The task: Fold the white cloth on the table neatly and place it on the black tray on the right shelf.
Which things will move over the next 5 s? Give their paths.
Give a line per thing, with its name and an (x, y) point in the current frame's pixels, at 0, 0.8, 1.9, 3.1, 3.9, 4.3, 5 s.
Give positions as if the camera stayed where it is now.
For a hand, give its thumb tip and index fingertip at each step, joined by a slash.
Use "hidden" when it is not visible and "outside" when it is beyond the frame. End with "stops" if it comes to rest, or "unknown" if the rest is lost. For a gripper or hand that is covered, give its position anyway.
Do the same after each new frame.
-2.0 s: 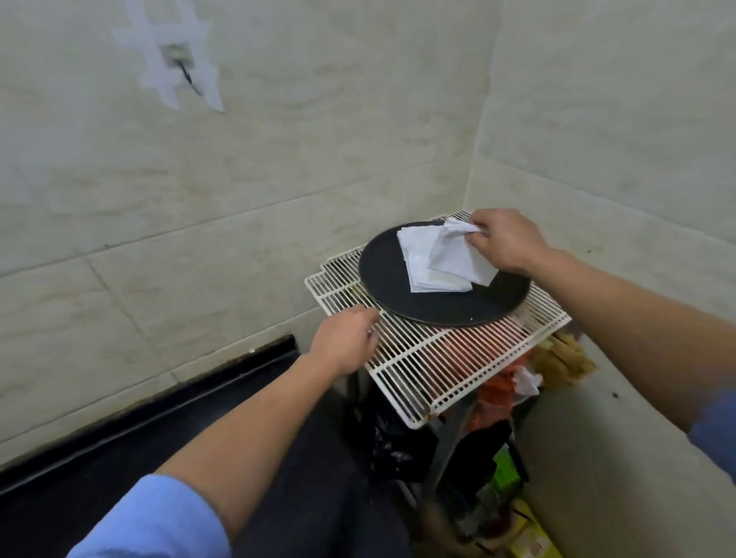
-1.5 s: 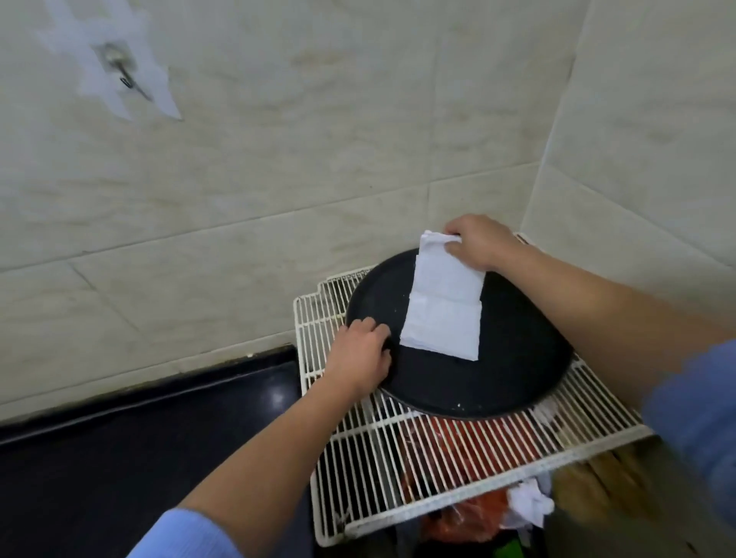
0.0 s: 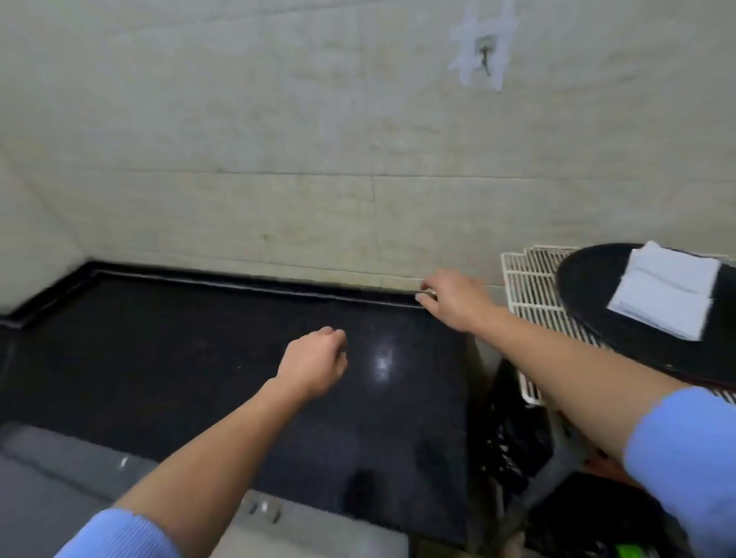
left hand: (344, 349)/(343, 345) outside outside outside outside outside outside
right hand: (418, 291)/(423, 290) outside outside outside outside outside outside

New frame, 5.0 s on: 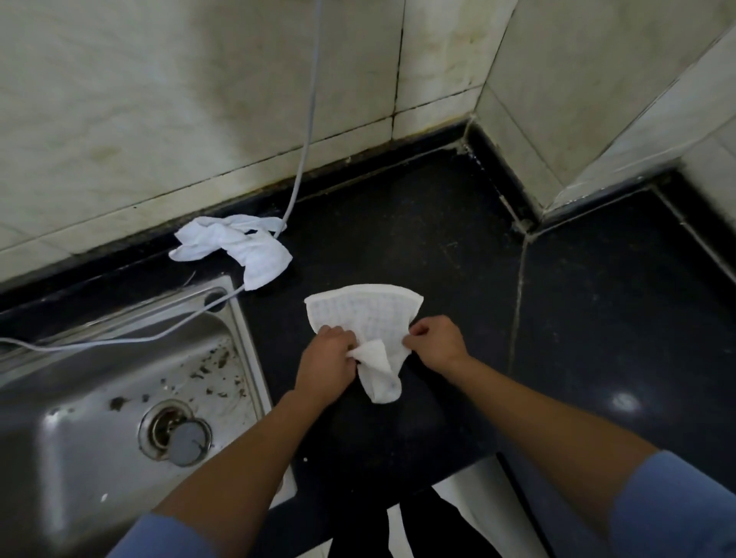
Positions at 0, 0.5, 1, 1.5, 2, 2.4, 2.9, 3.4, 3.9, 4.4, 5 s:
white cloth: (369, 328) (357, 362) (352, 370) (359, 380) (373, 391) (374, 368) (374, 367) (375, 371) (324, 380) (314, 379) (328, 377)
left hand: (346, 352)/(351, 355) (293, 441)/(301, 416) (301, 471)/(314, 447) (340, 443)/(334, 427) (315, 385)/(320, 378) (318, 339)/(317, 339) (327, 392)/(321, 395) (327, 390)/(331, 356) (275, 392)/(273, 373) (300, 390)/(300, 359) (306, 402)/(304, 364)
right hand: (406, 341)/(410, 345) (395, 328)/(408, 317) (408, 413)/(400, 401) (426, 432)/(425, 426) (435, 371)/(434, 369) (424, 329)/(428, 324) (432, 386)/(435, 385) (432, 357)/(442, 346) (330, 360)/(337, 350) (337, 360)/(337, 345) (338, 353)/(339, 319)

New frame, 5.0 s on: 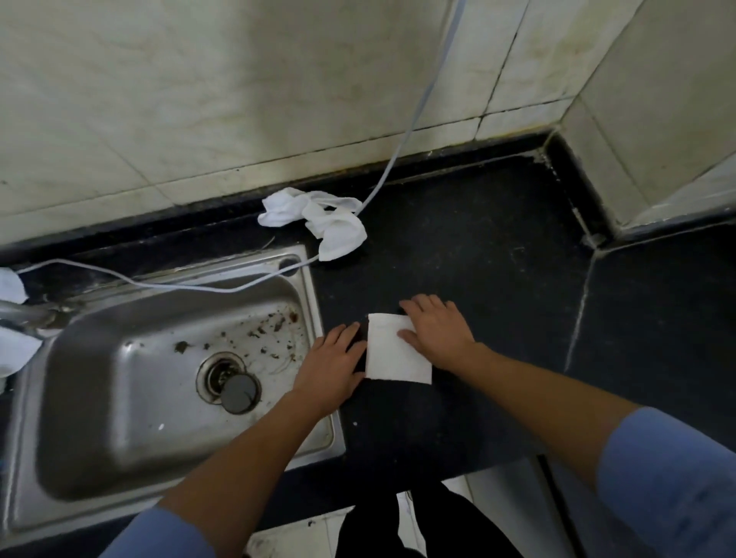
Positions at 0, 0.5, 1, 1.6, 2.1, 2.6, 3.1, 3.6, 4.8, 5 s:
white cloth: (394, 349) (401, 340) (543, 397) outside hidden hidden hidden hidden hidden hidden
left hand: (365, 370)/(366, 336) (324, 392)/(320, 367) (421, 374)/(427, 350) outside unknown
right hand: (400, 330)/(403, 300) (410, 332)/(410, 325) (563, 403)/(567, 388) outside unknown

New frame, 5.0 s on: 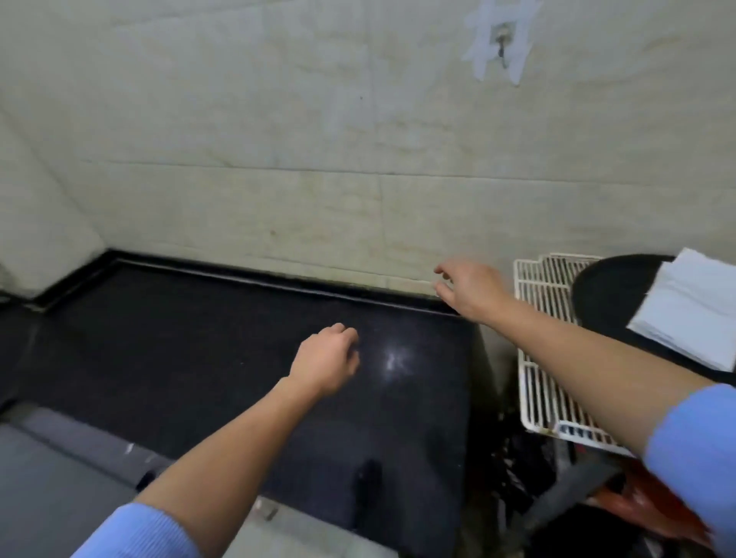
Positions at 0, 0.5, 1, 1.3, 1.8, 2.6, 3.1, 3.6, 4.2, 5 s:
left hand: (356, 349)/(355, 342) (12, 481)/(19, 466) outside outside outside outside outside outside outside outside
right hand: (435, 281)/(436, 270) (125, 373)/(134, 360) outside outside outside outside outside outside outside outside

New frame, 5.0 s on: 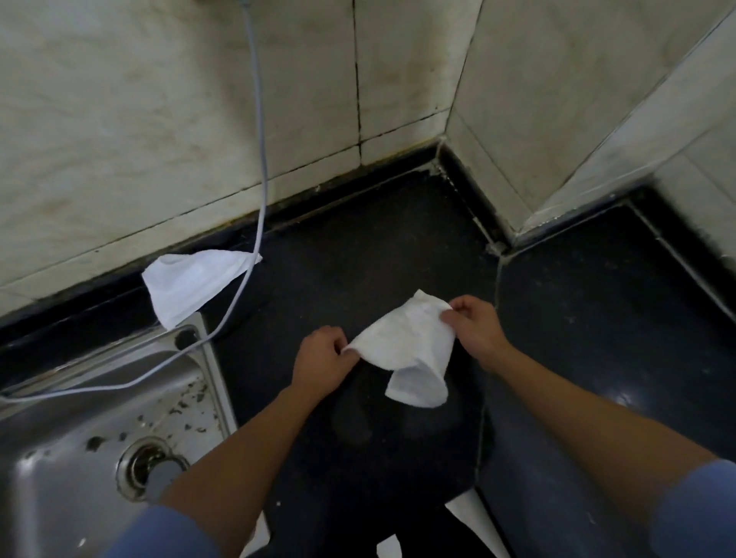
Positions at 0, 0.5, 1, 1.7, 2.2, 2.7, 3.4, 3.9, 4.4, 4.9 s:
white cloth: (411, 347) (404, 320) (391, 349) (385, 400) (379, 396) (382, 401) (385, 375) (385, 374) (386, 374) (340, 382)
left hand: (353, 351)/(343, 356) (353, 315)/(349, 307) (355, 410)/(357, 400) (344, 436)/(346, 406) (354, 457)/(357, 442) (335, 469)/(341, 459) (323, 349)/(322, 337) (311, 422)/(313, 404) (317, 405)/(321, 379) (267, 419)/(269, 393)
right hand: (443, 314)/(444, 314) (442, 303)/(460, 299) (445, 406)/(440, 377) (434, 340)/(446, 327) (431, 463)/(426, 436) (447, 461)/(445, 456) (442, 345)/(444, 334) (452, 391)/(458, 387) (433, 355)/(438, 360) (322, 370)/(328, 374)

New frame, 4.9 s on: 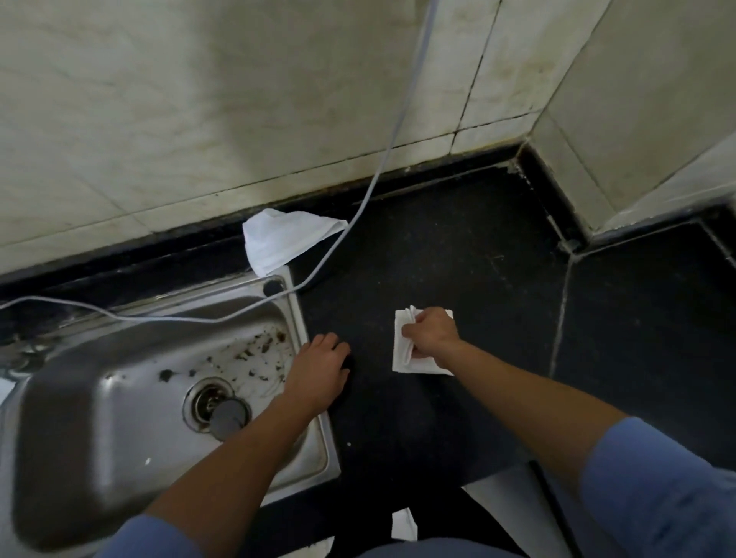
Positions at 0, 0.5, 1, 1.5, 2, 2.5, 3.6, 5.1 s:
white cloth: (416, 344) (418, 341) (421, 346) (456, 353) outside outside hidden hidden
left hand: (349, 366)/(350, 345) (401, 355)/(405, 318) (368, 367)/(365, 339) (358, 361)/(363, 340) (598, 520)/(611, 498) outside unknown
right hand: (401, 330)/(407, 334) (433, 361)/(440, 324) (421, 326)/(422, 306) (455, 347)/(459, 337) outside unknown

